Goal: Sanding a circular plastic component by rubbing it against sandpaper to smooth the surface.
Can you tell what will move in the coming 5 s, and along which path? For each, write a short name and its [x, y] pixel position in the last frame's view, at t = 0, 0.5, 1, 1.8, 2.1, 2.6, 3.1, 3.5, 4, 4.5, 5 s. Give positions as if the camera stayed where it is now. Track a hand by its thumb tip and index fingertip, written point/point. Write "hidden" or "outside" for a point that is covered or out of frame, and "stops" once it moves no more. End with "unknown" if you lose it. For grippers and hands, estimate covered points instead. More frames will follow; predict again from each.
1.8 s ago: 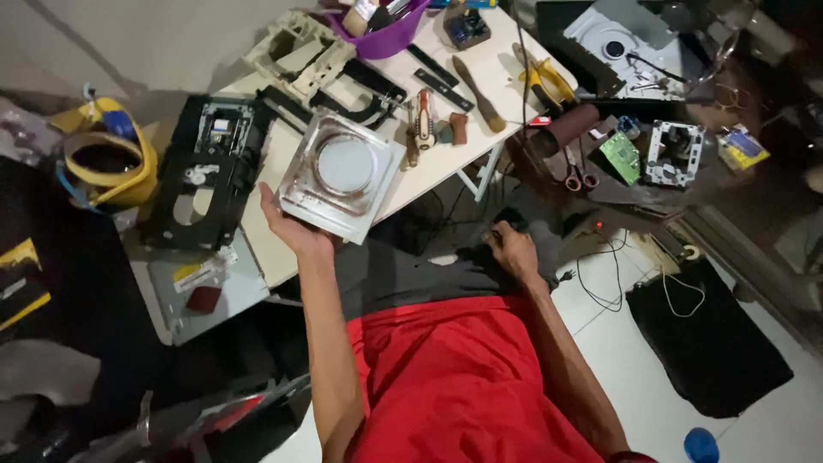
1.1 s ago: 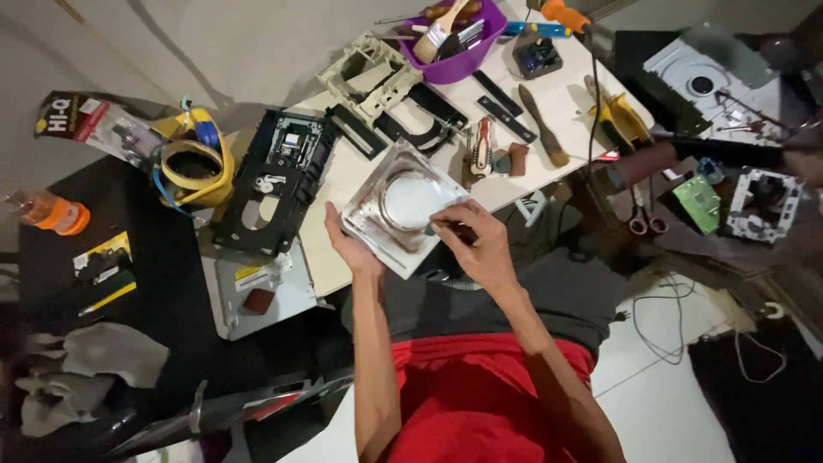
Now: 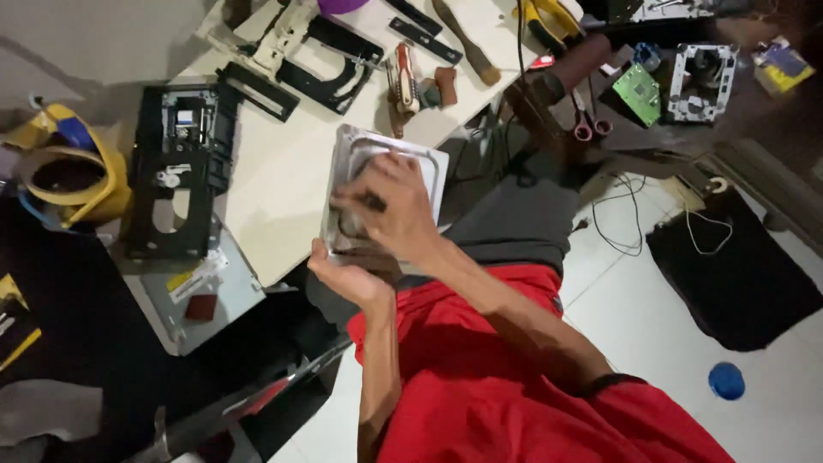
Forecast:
silver drive cover with circular recess: [386, 199] [406, 198] [405, 183] [406, 180] [393, 177] [398, 182] [406, 177] [401, 181] [395, 187] [395, 182] [405, 176]
left hand: [317, 233]/[312, 218] [318, 218]/[325, 211] [325, 222]/[351, 198] [336, 212]/[353, 197] [331, 218]/[350, 199] [335, 214]/[355, 195] [341, 221]/[362, 200] [339, 221]/[356, 203] [336, 221]/[353, 202] [331, 220]/[345, 206] [341, 212]/[357, 198]
right hand: [337, 200]/[349, 200] [353, 196]/[368, 199] [346, 225]/[359, 221] [358, 234]/[368, 234] [344, 235]/[361, 235] [356, 229]/[370, 225] [350, 230]/[369, 227] [346, 246]/[358, 244] [356, 239]/[370, 236] [345, 221]/[359, 222] [355, 220]/[369, 217]

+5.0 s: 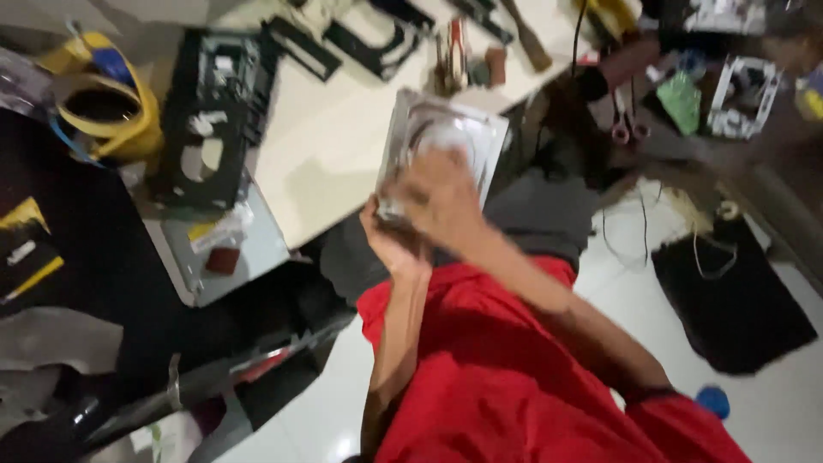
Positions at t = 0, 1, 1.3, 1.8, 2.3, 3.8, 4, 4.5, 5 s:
silver drive cover with circular recess: [441, 158] [446, 169] [458, 175] [452, 176] [449, 176] [443, 173] [445, 176] [454, 180] [466, 180]
small worn sandpaper piece: hidden hidden hidden hidden hidden [485, 171] [515, 157] [511, 157] [522, 155]
left hand: [373, 186]/[389, 175] [382, 197]/[394, 190] [390, 200]/[409, 191] [380, 196]/[394, 183] [378, 197]/[392, 184] [349, 176]/[387, 167] [349, 182]/[391, 169] [382, 179]/[398, 169] [438, 194]/[422, 174]
right hand: [389, 194]/[403, 193] [389, 204]/[402, 205] [406, 201]/[417, 201] [406, 188]/[423, 190] [422, 169]/[429, 168] [492, 162]/[494, 158] [529, 150]/[528, 148] [521, 151]/[519, 147] [533, 148]/[529, 144]

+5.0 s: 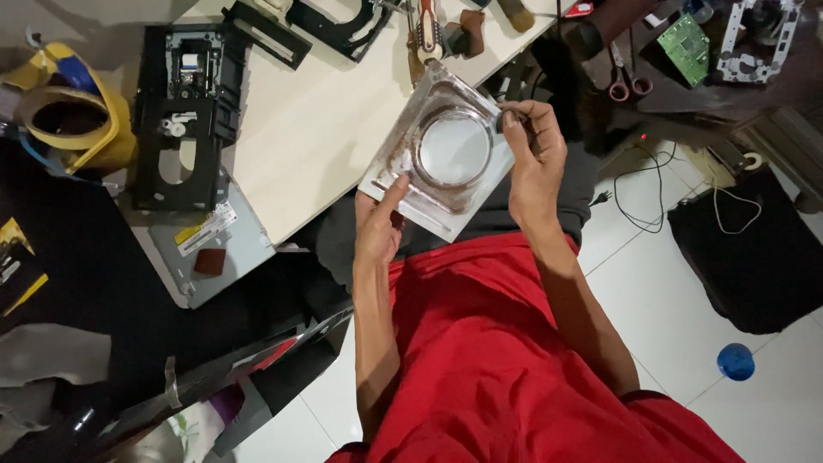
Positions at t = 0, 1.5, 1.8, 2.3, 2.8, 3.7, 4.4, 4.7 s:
silver drive cover with circular recess: [445, 154] [414, 148] [415, 146] [412, 149] [412, 151] [418, 161] [421, 173] [422, 170]
small worn sandpaper piece: [503, 122] [442, 160] [452, 138] [454, 145] [458, 143] [406, 148] hidden hidden
left hand: [416, 173]/[400, 151] [333, 174]/[360, 147] [359, 175]/[369, 163] [365, 169]/[373, 154] [364, 173]/[372, 161] [365, 151]/[376, 141] [368, 162]/[359, 181] [375, 159]/[373, 178]
right hand: [514, 113]/[511, 110] [449, 162]/[439, 161] [465, 153]/[466, 145] [458, 148]/[456, 143] [460, 146]/[463, 122] [412, 156]/[405, 146] [402, 192]/[402, 186] [409, 170]/[399, 150]

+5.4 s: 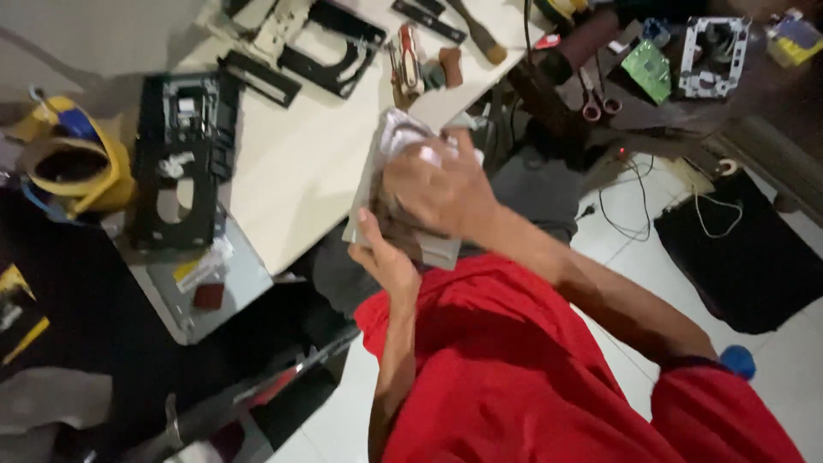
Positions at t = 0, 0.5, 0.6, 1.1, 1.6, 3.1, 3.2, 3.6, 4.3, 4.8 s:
silver drive cover with circular recess: [415, 188] [415, 187] [416, 192] [411, 187] [412, 186] [404, 192] [412, 187] [402, 192] [399, 192] [411, 195]
left hand: [368, 211]/[362, 229] [371, 208]/[373, 226] [369, 209]/[371, 221] [354, 209]/[371, 206] [359, 200]/[368, 206] [342, 191]/[345, 213] [352, 204]/[353, 218] [342, 198]/[355, 199] [332, 194]/[331, 214] [345, 196]/[344, 231]
right hand: [393, 192]/[390, 183] [396, 173]/[393, 168] [391, 197]/[380, 193] [378, 211]/[369, 203] [378, 218]/[370, 207] [368, 218]/[363, 218] [373, 202]/[370, 197] [363, 215]/[366, 214] [369, 193]/[370, 192] [394, 185]/[387, 187]

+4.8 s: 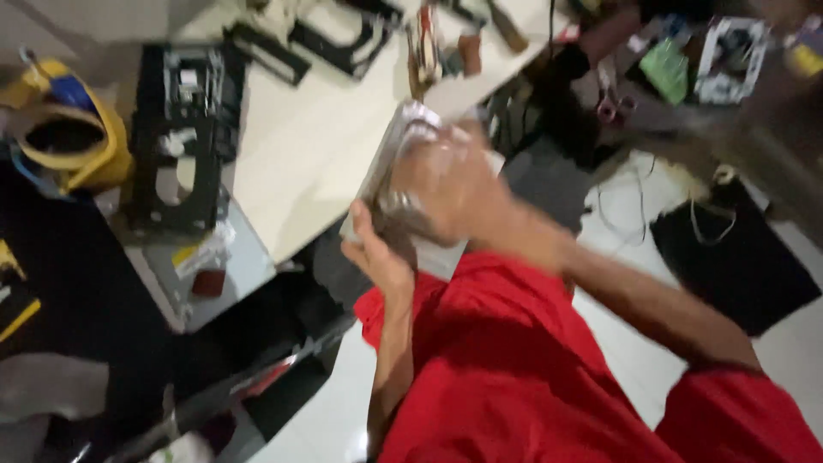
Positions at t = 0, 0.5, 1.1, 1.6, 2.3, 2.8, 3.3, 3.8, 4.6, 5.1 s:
silver drive cover with circular recess: [422, 189] [421, 187] [426, 188] [425, 178] [467, 174] [484, 197] [457, 214] [440, 204] [456, 206] [455, 214]
left hand: [356, 187]/[348, 222] [361, 176]/[364, 192] [360, 191]/[360, 213] [372, 165]/[351, 187] [395, 203]/[403, 187] [363, 208]/[420, 175] [419, 185]/[421, 172] [405, 171]/[396, 165] [420, 168]/[396, 170] [434, 159]/[399, 164]
right hand: [409, 179]/[402, 180] [398, 203]/[396, 206] [420, 142]/[414, 142] [505, 145]/[499, 144] [543, 137]/[531, 135] [530, 105]/[523, 111] [491, 103]/[483, 110] [425, 220]/[415, 217] [451, 177]/[451, 179] [441, 177]/[427, 178]

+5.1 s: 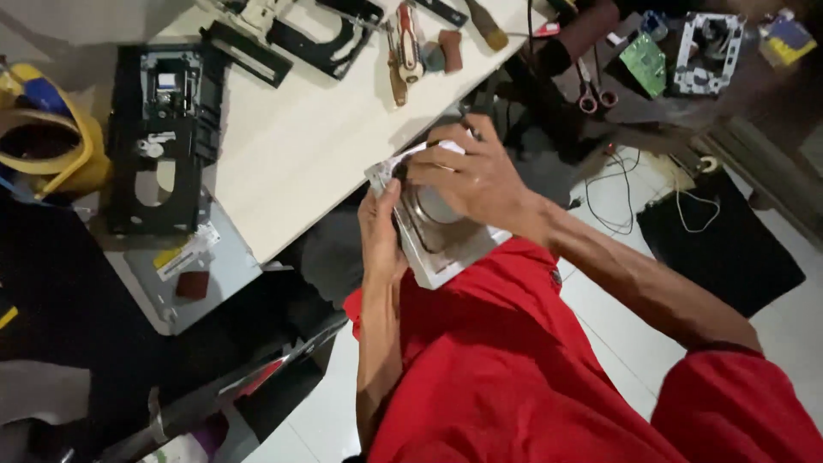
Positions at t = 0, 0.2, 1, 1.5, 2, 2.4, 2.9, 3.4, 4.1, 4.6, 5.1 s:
silver drive cover with circular recess: [440, 210] [431, 205] [425, 204] [382, 203] [408, 168] [453, 165] [439, 193] [453, 214] [451, 217] [449, 215] [439, 214]
small worn sandpaper piece: hidden hidden [465, 129] [428, 57] [434, 60] stops
reddish-brown sandpaper square: [193, 284] [193, 284] [193, 284] [193, 284] [193, 284] [201, 282] [242, 296] [460, 168] [424, 182] [425, 197] [421, 186]
left hand: [415, 155]/[384, 161] [410, 153]/[377, 160] [375, 173]/[373, 163] [319, 189]/[324, 177] [340, 174]/[346, 158] [398, 154]/[403, 137] [408, 178]/[413, 163] [412, 183]/[419, 175] [413, 182]/[411, 173] [408, 188]/[413, 176] [400, 188]/[398, 216]
right hand: [424, 173]/[411, 174] [422, 182]/[421, 182] [472, 129]/[474, 107] [442, 51]/[414, 48] [181, 325]/[167, 342] [195, 301]/[187, 271] [236, 319]/[220, 288] [464, 173]/[458, 167] [441, 204]/[424, 200] [448, 216]/[427, 215] [449, 185]/[432, 167]

